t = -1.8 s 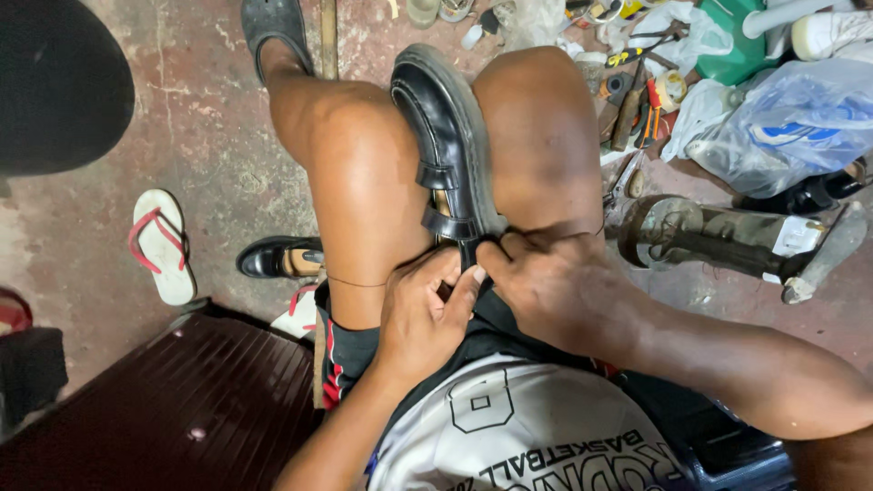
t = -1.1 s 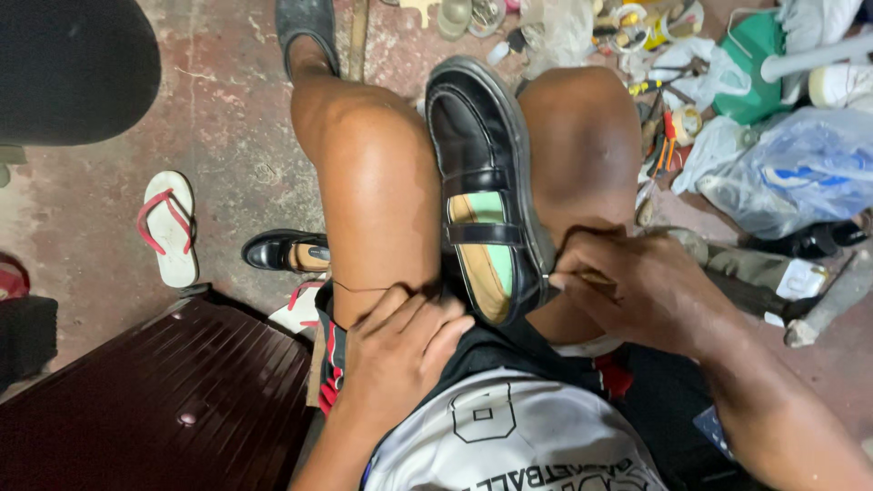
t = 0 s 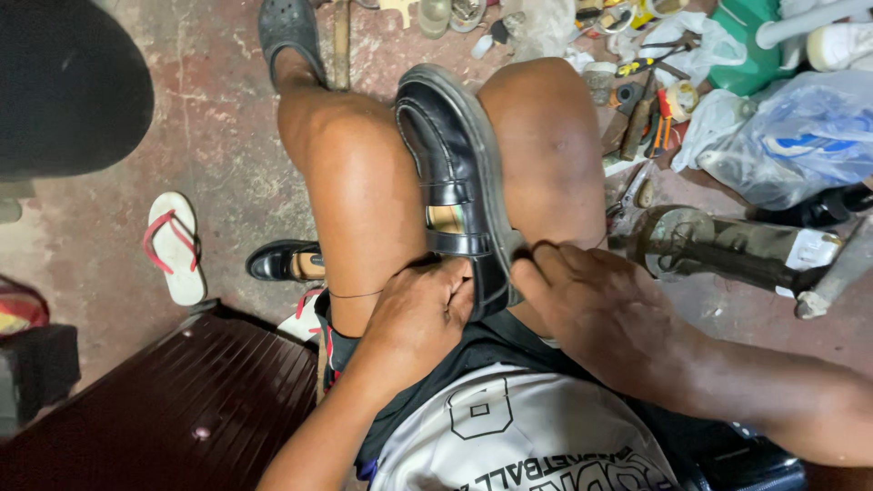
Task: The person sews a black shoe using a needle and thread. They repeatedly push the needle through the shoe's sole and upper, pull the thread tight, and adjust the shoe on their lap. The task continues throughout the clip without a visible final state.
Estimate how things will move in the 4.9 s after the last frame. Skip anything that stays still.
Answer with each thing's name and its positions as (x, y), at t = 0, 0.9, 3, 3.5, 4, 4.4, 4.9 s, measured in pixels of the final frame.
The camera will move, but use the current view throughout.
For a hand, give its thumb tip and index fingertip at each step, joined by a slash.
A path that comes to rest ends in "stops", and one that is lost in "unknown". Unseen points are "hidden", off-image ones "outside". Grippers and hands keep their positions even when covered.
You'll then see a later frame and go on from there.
black leather strap shoe: (457, 188) (459, 174) (440, 196) (467, 190) (478, 188) (470, 193) (451, 159)
wooden-handled stitching awl: hidden (597, 289) hidden (566, 279) (570, 274) (629, 280) (509, 219)
black sewing thread: (357, 295) (400, 287) (582, 195) (359, 282) (370, 276) (373, 276) (356, 265)
left hand: (472, 286)/(468, 281) (528, 319)/(520, 293) unknown
right hand: (552, 301)/(534, 279) (557, 302)/(619, 288) (469, 296)/(484, 249) (503, 311)/(512, 225) (522, 306)/(548, 242) (588, 277)/(597, 288) (470, 210)/(493, 231)

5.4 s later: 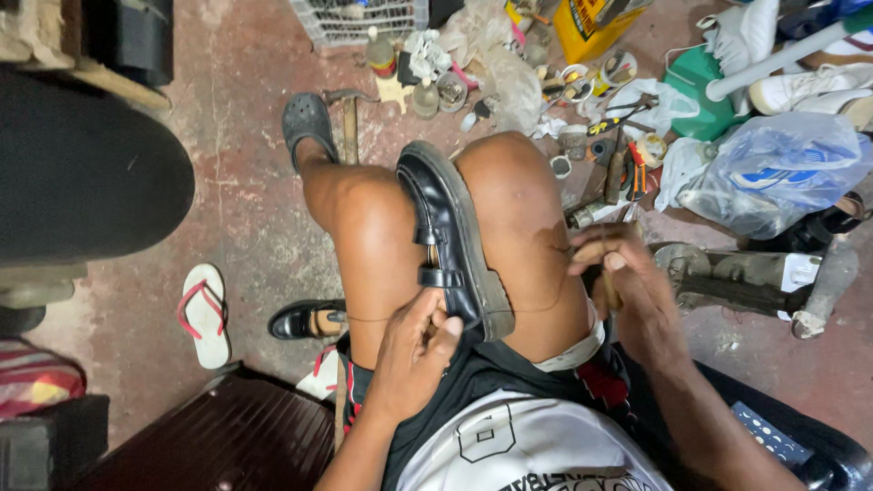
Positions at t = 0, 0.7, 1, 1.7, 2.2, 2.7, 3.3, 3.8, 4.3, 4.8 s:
wooden-handled stitching awl: (607, 284) (521, 304) (510, 301) (523, 310) (529, 302) (513, 304) (526, 295) (578, 294) (539, 339) (603, 315)
black sewing thread: (525, 311) (369, 320) (374, 322) (392, 306) (417, 319) (367, 334) (370, 333) (523, 307) (493, 321) (535, 320)
left hand: (458, 321)/(446, 322) (471, 319)/(444, 330) (476, 320)/(450, 334) (360, 323)/(365, 315) (383, 339)/(388, 354) (459, 316)/(456, 312) (465, 315)/(465, 310) (470, 323)/(456, 303) (473, 311)/(473, 300) (507, 343)/(500, 268)
right hand: (599, 261)/(571, 261) (535, 326)/(510, 302) (536, 333)/(509, 308) (504, 309)/(512, 297) (510, 306)/(517, 299) (509, 310)/(513, 299) (516, 307)/(542, 292) (549, 300)/(589, 290) (522, 365)/(526, 318) (563, 328)/(560, 317)

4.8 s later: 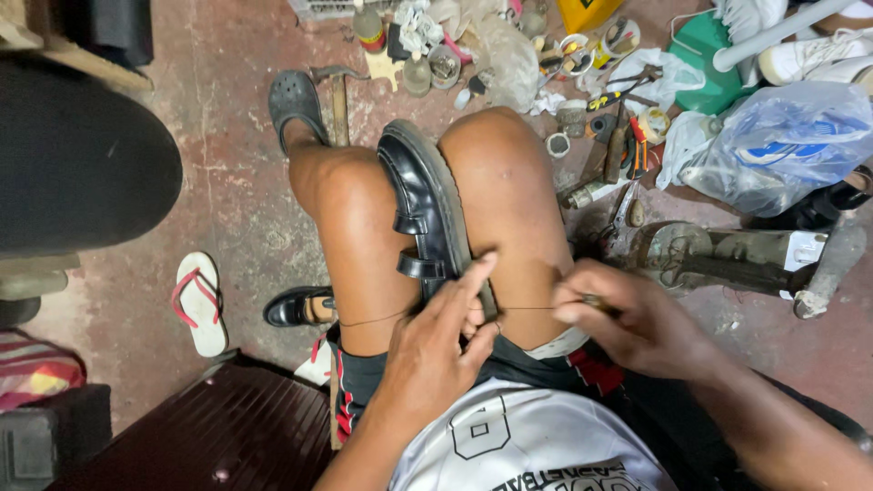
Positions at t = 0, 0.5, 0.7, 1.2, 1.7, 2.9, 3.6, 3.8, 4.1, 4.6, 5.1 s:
black leather strap shoe: (431, 215) (428, 220) (429, 218) (429, 226) (434, 228) (441, 228) (439, 223) (431, 212) (422, 199) (437, 226) (438, 222)
wooden-handled stitching awl: (595, 303) (729, 103) (660, 167) (495, 318) (512, 294) (568, 282) (501, 263) (483, 257) (463, 236) (632, 248) (527, 304)
black sewing thread: (525, 308) (522, 252) (517, 249) (519, 255) (392, 299) (365, 297) (362, 300) (360, 301) (348, 292) (529, 268) (357, 304)
left hand: (495, 332)/(486, 256) (499, 330)/(440, 243) (497, 330)/(434, 239) (423, 333)/(405, 330) (352, 324)/(342, 308) (449, 317)/(439, 309) (461, 316)/(447, 321) (460, 308)/(446, 315) (457, 294)/(429, 311) (441, 302)/(431, 311) (452, 300)/(426, 321)
right hand: (553, 317)/(551, 305) (687, 149)/(716, 120) (595, 265)/(583, 242) (460, 347)/(470, 273) (465, 326)/(473, 263) (531, 300)/(535, 273) (499, 278)/(510, 305) (451, 257)/(463, 271) (440, 233)/(457, 251) (650, 201)/(619, 215) (515, 304)/(496, 286)

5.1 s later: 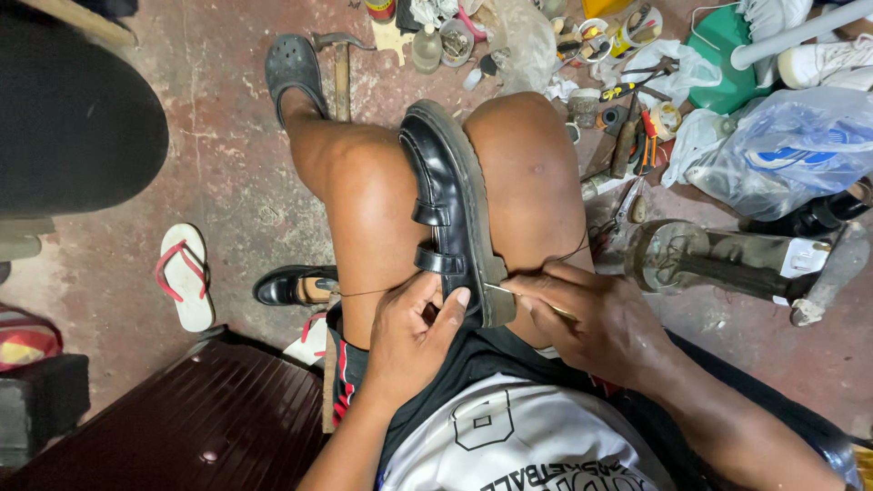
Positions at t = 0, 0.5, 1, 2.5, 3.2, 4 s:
black leather strap shoe: (453, 211) (449, 210) (447, 204) (449, 226) (461, 233) (458, 225)
wooden-handled stitching awl: (543, 303) (523, 283) hidden hidden hidden (537, 281)
black sewing thread: (363, 293) (364, 295) (358, 298) (351, 330) (373, 316) (362, 323)
left hand: (463, 294)/(434, 315) (471, 299)/(443, 316) (465, 291)/(441, 314) (468, 294)/(470, 284) (465, 293)/(460, 281) (472, 300)/(471, 292)
right hand: (530, 303)/(511, 283) (540, 318)/(506, 281) (492, 293)/(495, 280) (511, 289)/(522, 277) (524, 294)/(561, 269) (518, 293)/(544, 272)

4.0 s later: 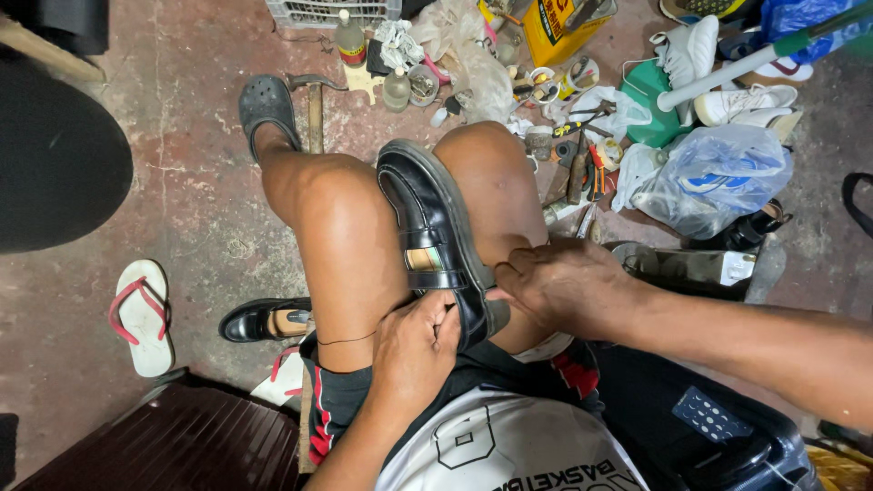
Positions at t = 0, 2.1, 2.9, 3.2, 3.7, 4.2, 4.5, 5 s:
black leather strap shoe: (436, 241) hidden (432, 233) (432, 234) (440, 237) (440, 232) (436, 225) (432, 218)
wooden-handled stitching awl: (511, 289) hidden (481, 296) (497, 291) (550, 304) (552, 281) (520, 279) (475, 277)
black sewing thread: (346, 340) (529, 236) (517, 238) (383, 312) (349, 309) (498, 288) (527, 244) (522, 240)
right hand: (495, 301)/(517, 281) (615, 231)/(623, 193) (446, 325)/(456, 258) (455, 319)/(462, 257) (505, 329)/(498, 236) (520, 282)/(517, 288) (478, 282)/(486, 299) (443, 264)/(455, 273)

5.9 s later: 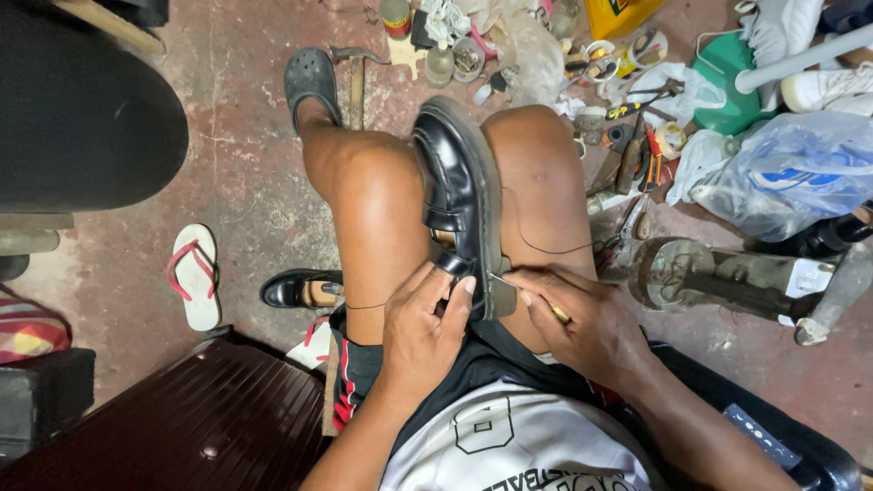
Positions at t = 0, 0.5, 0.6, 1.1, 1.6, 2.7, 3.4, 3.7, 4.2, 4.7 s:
wooden-handled stitching awl: (546, 304) (523, 292) (514, 284) (534, 274) (555, 263) hidden (594, 270) (592, 292) (597, 256) hidden
black sewing thread: (366, 306) (363, 306) (363, 306) (360, 307) (410, 293) (368, 307) (537, 270) (532, 287) (530, 227) (552, 267)
left hand: (468, 283)/(461, 286) (466, 287)/(459, 288) (467, 287)/(457, 290) (461, 285)/(454, 295) (383, 323)/(365, 292) (465, 284)/(458, 291) (446, 306)/(437, 300) (513, 316)/(501, 291) (467, 294)/(464, 271) (458, 288)/(466, 248)
right hand: (529, 299)/(513, 276) (522, 295)/(504, 272) (525, 297)/(504, 274) (477, 281)/(484, 272) (528, 272)/(537, 259) (531, 284)/(518, 266) (564, 277)/(612, 271) (554, 299)/(585, 281) (569, 260)/(577, 237) (593, 279)/(608, 228)

